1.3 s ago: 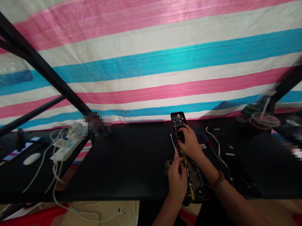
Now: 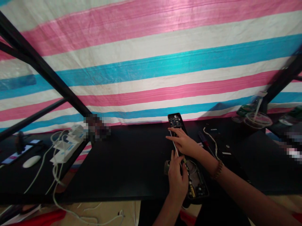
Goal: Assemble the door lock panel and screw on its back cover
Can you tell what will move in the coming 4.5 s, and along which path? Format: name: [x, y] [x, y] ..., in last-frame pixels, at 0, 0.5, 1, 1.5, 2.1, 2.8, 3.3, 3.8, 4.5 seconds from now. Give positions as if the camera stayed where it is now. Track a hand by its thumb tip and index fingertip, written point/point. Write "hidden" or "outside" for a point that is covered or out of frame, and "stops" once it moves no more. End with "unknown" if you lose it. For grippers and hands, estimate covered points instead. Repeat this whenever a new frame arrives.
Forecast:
thin white wire: [175, 146] [180, 141] [178, 144] [175, 145] stops
left hand: [182, 166]/[185, 158] [183, 165]/[184, 155] [183, 163]/[176, 149] stops
right hand: [177, 140]/[166, 138] [180, 123]/[175, 122] [176, 124]/[172, 124] [172, 126]/[171, 128] stops

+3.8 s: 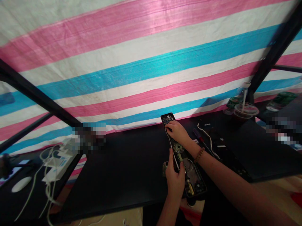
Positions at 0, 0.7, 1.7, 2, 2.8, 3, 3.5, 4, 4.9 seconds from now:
left hand: [180, 162]/[171, 149] [178, 162]/[172, 149] [177, 161]/[172, 150] [177, 161]/[172, 149] [177, 162]/[173, 150] [177, 162]/[174, 150] [177, 162]/[174, 151] [176, 162]/[174, 151] [155, 166]/[156, 161]
right hand: [167, 128]/[165, 129] [167, 128]/[165, 130] [168, 128]/[165, 129] [167, 128]/[165, 129] [167, 128]/[166, 130] [167, 128]/[166, 129] [167, 128]/[166, 130] [168, 128]/[166, 129] [191, 154]/[185, 151]

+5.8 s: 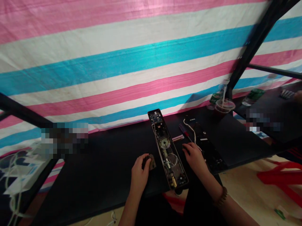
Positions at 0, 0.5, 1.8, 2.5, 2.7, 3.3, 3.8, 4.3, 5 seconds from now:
small brass metal plate: [151, 162] [153, 163] [153, 163] [153, 162] [153, 163] [153, 163] [153, 162] [168, 145] [169, 148]
left hand: [149, 159]/[149, 156] [149, 160]/[150, 156] [150, 160]/[151, 156] [150, 160]/[151, 156] [150, 160]/[151, 156] [150, 160]/[151, 156] [149, 160]/[150, 156] [168, 143]/[167, 139] [167, 146]/[166, 142]
right hand: [186, 148]/[182, 145] [166, 145]/[159, 142] [166, 145]/[160, 144] [166, 145]/[159, 143] [166, 145]/[161, 143] [165, 147]/[159, 144] [165, 145]/[164, 143] [185, 150]/[182, 147] [218, 167]/[219, 157]

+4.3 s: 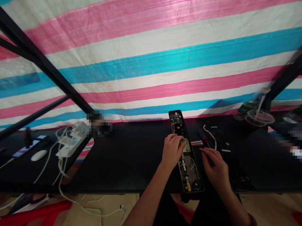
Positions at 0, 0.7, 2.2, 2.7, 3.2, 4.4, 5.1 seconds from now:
long black back cover: [229, 155] [228, 156] [231, 155] [236, 157] hidden [232, 166] [232, 166]
thick white connector cable: [215, 142] [215, 142] [215, 142] [215, 142] [215, 142] [208, 136] [200, 130]
left hand: [186, 144]/[185, 140] [184, 147]/[184, 143] [184, 164]/[177, 151] [184, 164]/[177, 151] [184, 166]/[178, 152] [184, 164]/[177, 150] [184, 163]/[177, 151]
right hand: [204, 155]/[201, 151] [241, 183]/[244, 172] [251, 176]/[243, 168] [247, 176]/[251, 166] unknown

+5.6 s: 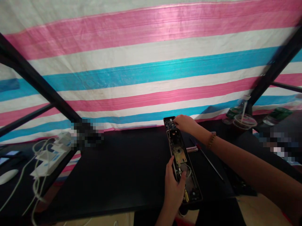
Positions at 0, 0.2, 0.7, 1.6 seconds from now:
right hand: [178, 124]/[177, 125] [178, 127]/[177, 127] [177, 130]/[176, 131] [176, 131]/[176, 132]

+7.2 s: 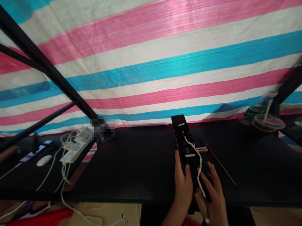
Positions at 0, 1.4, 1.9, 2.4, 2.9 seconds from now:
right hand: [198, 187]/[198, 171] [204, 197]/[199, 189] [209, 204]/[202, 197] [202, 194]/[199, 192] [202, 197]/[197, 189]

